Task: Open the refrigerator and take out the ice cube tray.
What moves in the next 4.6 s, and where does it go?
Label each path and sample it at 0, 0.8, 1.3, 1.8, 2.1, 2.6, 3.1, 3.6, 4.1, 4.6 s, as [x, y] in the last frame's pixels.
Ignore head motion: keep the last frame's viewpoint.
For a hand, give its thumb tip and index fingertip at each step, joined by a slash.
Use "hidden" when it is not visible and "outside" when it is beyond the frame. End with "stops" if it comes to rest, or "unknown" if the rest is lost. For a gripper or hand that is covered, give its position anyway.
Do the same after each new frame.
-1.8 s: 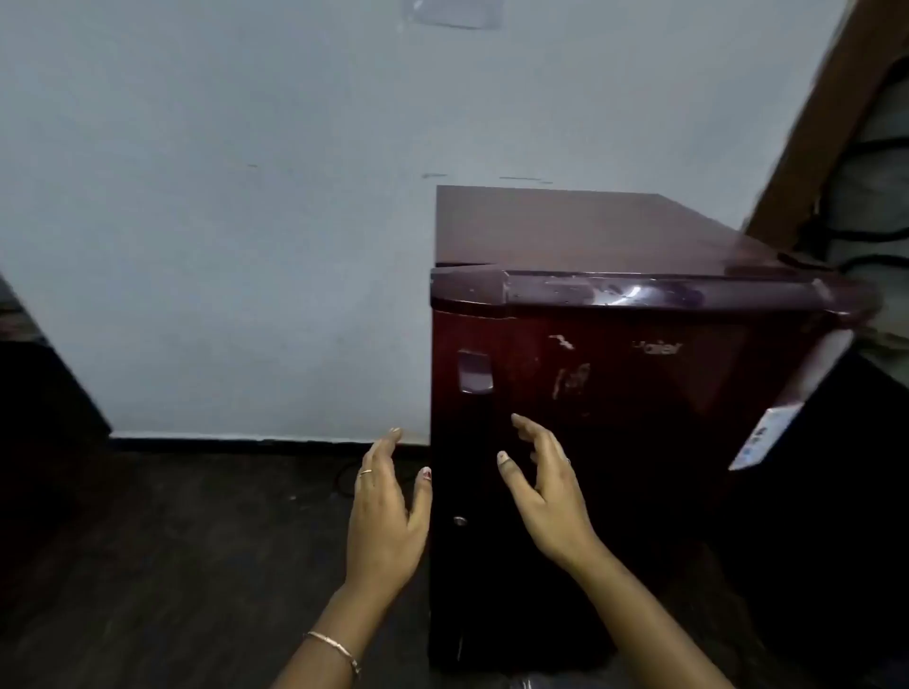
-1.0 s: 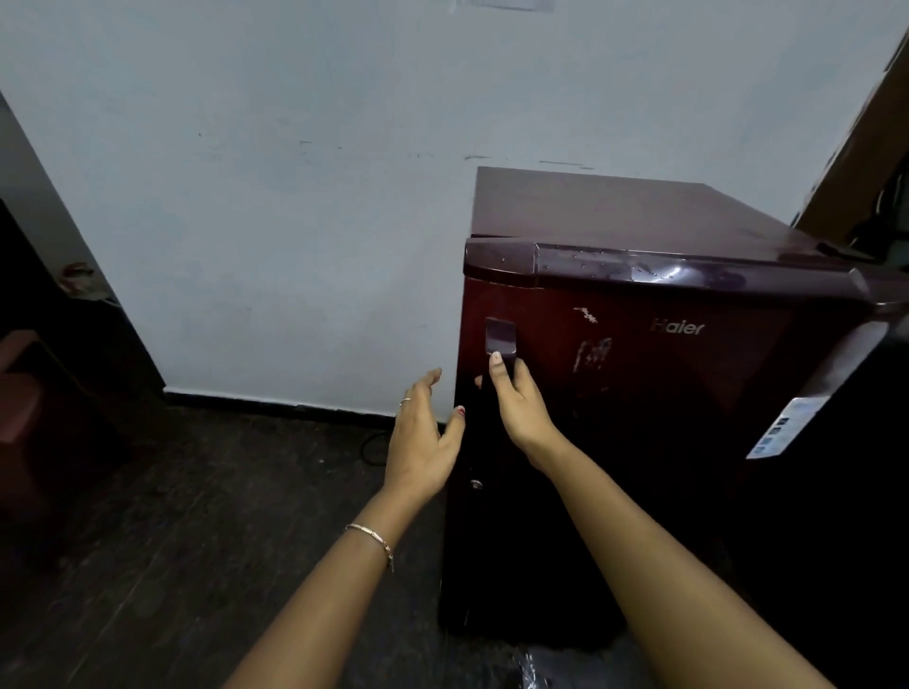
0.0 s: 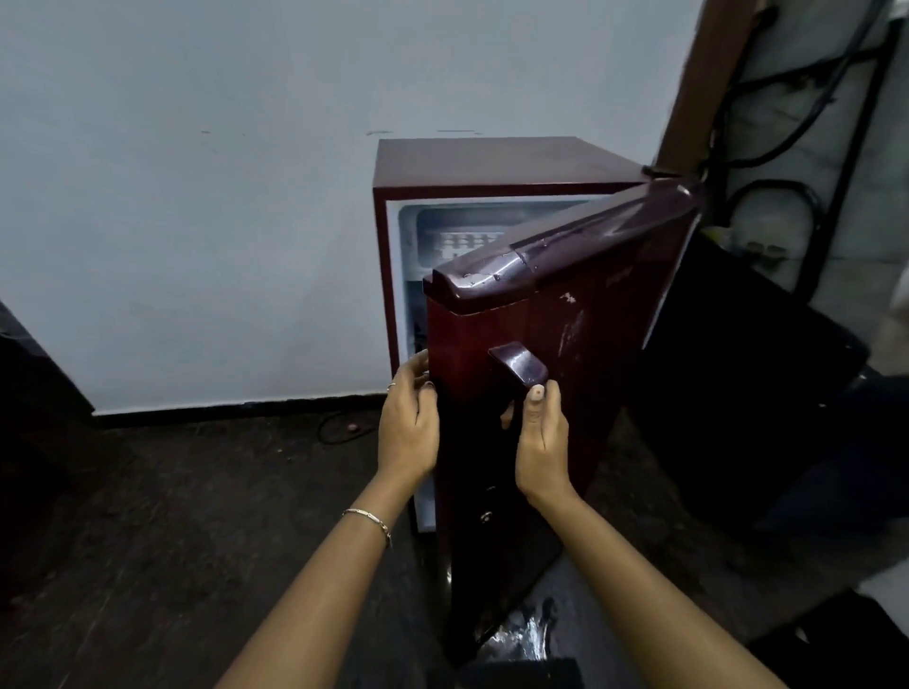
maroon refrigerator door: [565, 398] [701, 474] [734, 471] [748, 470] [751, 472] [751, 489] stops
white ice cube tray: [469, 243] [469, 243] [469, 243] [469, 243] [469, 243] [469, 243] [469, 243] [490, 252] [491, 258] [511, 287]
left hand: [426, 384]/[433, 354] [692, 479]/[690, 441] [730, 492]/[807, 449] [769, 472]/[859, 428] [786, 480]/[832, 408] [569, 359]/[547, 309] [463, 264]/[441, 238] [454, 251]/[451, 248] [449, 249]/[444, 242] [457, 282]/[450, 277]
right hand: [533, 381]/[518, 403] outside [801, 541]/[899, 493] [865, 530]/outside [848, 515]/outside [613, 388]/[631, 346] [531, 265]/[546, 246] [532, 245]/[539, 235] [541, 250]/[536, 254] [572, 290]/[567, 274]

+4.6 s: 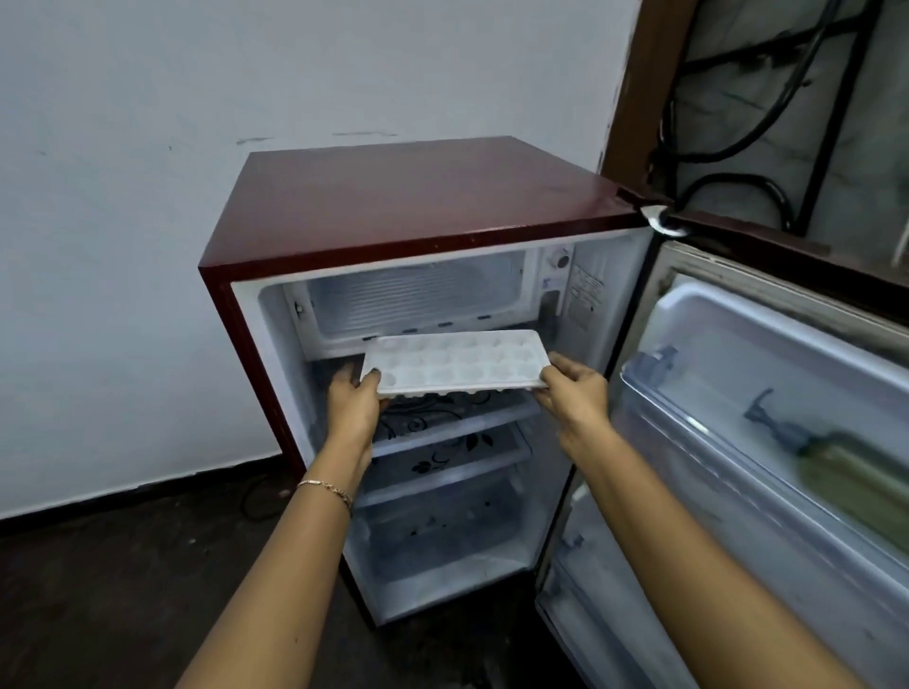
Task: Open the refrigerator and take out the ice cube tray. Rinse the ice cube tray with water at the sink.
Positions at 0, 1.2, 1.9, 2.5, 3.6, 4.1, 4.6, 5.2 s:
white ice cube tray: [454, 362] outside hidden hidden hidden hidden hidden hidden
left hand: [375, 374]/[366, 361] outside/[714, 656] outside unknown
right hand: [542, 377]/[534, 358] outside unknown

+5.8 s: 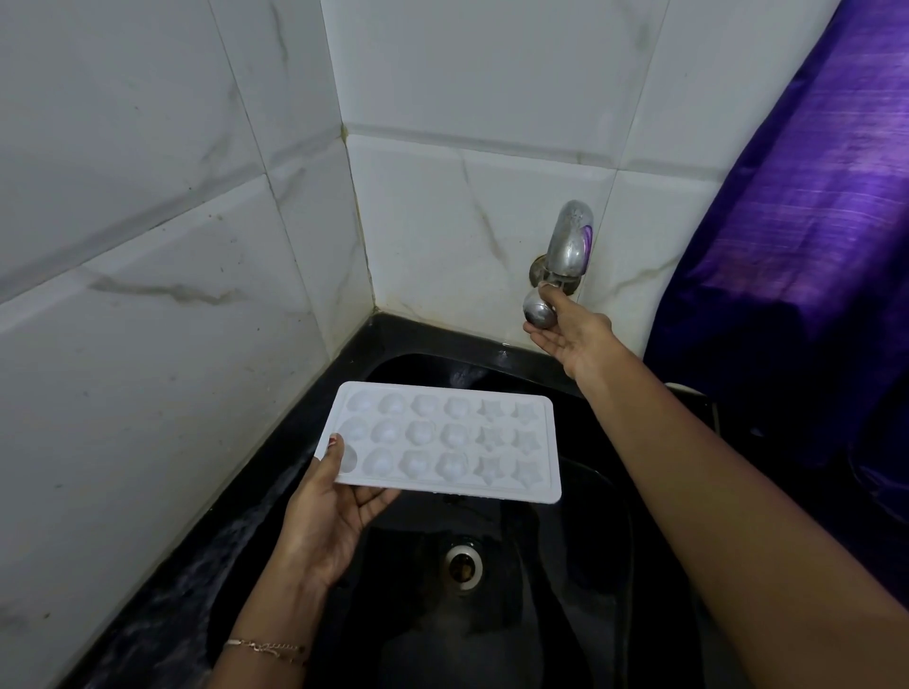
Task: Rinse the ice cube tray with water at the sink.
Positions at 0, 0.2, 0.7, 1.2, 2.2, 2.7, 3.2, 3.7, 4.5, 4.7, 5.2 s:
white ice cube tray: [440, 440] [440, 439] [442, 437] [441, 439] [443, 432] [478, 407] [503, 397] [581, 417] [564, 411] [544, 400] [554, 412]
left hand: [341, 433]/[367, 426] [342, 433]/[367, 427] [342, 430]/[370, 425] [343, 430]/[369, 425] [347, 430]/[371, 422] [375, 405]/[413, 402] [412, 407]/[445, 403] [475, 401]/[514, 401] [456, 392]/[495, 390] [439, 385]/[477, 386] [446, 390]/[481, 394]
right hand: [535, 285]/[542, 309] [534, 284]/[541, 308] [533, 286]/[539, 310] [539, 292]/[537, 310] [554, 290]/[537, 310] [586, 371]/[585, 339] [533, 393]/[575, 345] [481, 433]/[484, 375] [471, 429]/[466, 375] [509, 455]/[514, 393] [467, 405]/[487, 346]

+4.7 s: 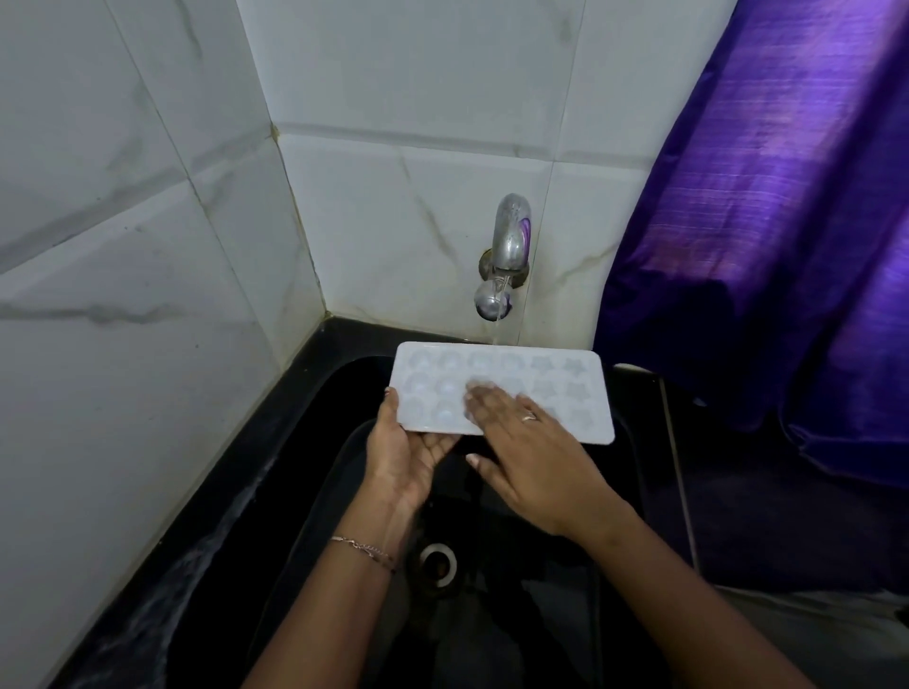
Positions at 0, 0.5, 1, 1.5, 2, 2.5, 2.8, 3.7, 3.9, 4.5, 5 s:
white ice cube tray: [501, 392] [512, 403] [454, 439] [482, 424] [480, 410] [459, 413] [470, 412] [500, 397] [515, 405] [501, 403] [446, 411]
left hand: [396, 387]/[435, 385] [403, 392]/[439, 392] [366, 412]/[393, 423] [388, 411]/[386, 412] [433, 391]/[387, 360] [553, 389]/[524, 352] [479, 342]/[446, 327] [406, 368]/[434, 376] [418, 372]/[445, 378] [401, 385]/[439, 397] [356, 397]/[382, 396]
right hand: [470, 451]/[471, 389] [425, 405]/[441, 344] [514, 486]/[483, 443] [566, 391]/[540, 403] [577, 379]/[535, 397] [561, 376]/[522, 393] [573, 372]/[533, 388] [537, 351]/[576, 321] [472, 394]/[519, 343] [447, 461]/[411, 418] [497, 395]/[517, 350]

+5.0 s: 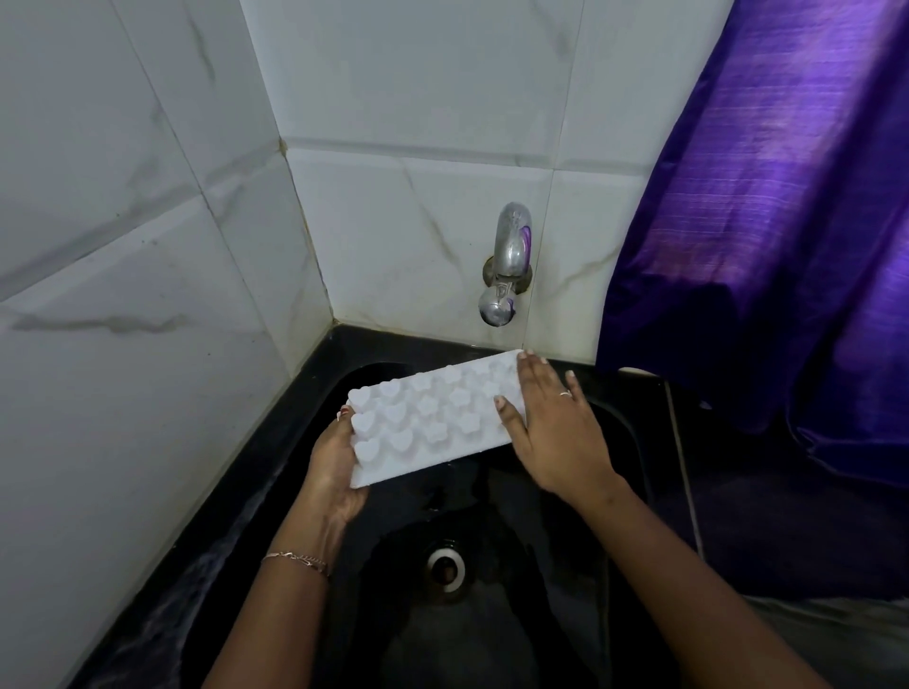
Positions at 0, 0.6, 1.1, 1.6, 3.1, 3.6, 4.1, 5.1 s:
white ice cube tray: [452, 415] [487, 414] [484, 411] [439, 447] [410, 503] [416, 450] [416, 435] [443, 420]
left hand: [363, 402]/[389, 401] [390, 401]/[419, 398] [393, 395]/[418, 401] [358, 435]/[380, 434] [304, 483]/[330, 490] [315, 429]/[343, 440] [314, 417]/[339, 425] [348, 395]/[370, 405]
right hand: [501, 399]/[520, 354] [421, 416]/[442, 355] [470, 463]/[425, 424] [539, 467]/[512, 410] [518, 477]/[503, 480] [514, 426]/[506, 425] [517, 412]/[506, 412] [546, 401]/[534, 401]

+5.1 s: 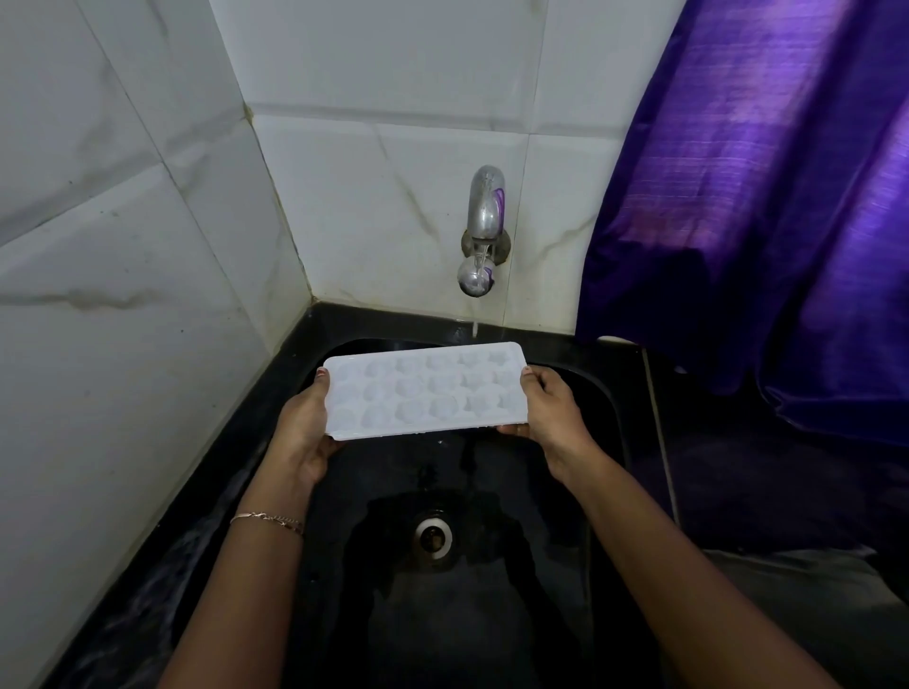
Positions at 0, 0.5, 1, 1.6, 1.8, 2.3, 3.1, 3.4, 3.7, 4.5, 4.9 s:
white ice cube tray: [425, 391] [427, 391] [425, 393] [460, 391] [459, 389] [458, 391] [489, 388] [492, 388] [493, 389] [525, 391] [523, 391]
left hand: [328, 369]/[351, 379] [326, 368]/[352, 381] [324, 371]/[349, 382] [358, 365]/[382, 375] [358, 365]/[380, 375] [355, 366]/[381, 377] [390, 359]/[414, 371] [391, 360]/[417, 372] [393, 362]/[418, 373] [425, 362]/[451, 374] [424, 363]/[448, 374]
right hand: [525, 368]/[514, 369] [527, 368]/[516, 369] [525, 369]/[514, 370] [561, 375]/[544, 375] [562, 373]/[543, 374] [560, 374]/[542, 376] [591, 374]/[572, 376] [595, 375]/[573, 376] [596, 375]/[575, 378] [628, 381]/[603, 384] [625, 378]/[602, 380]

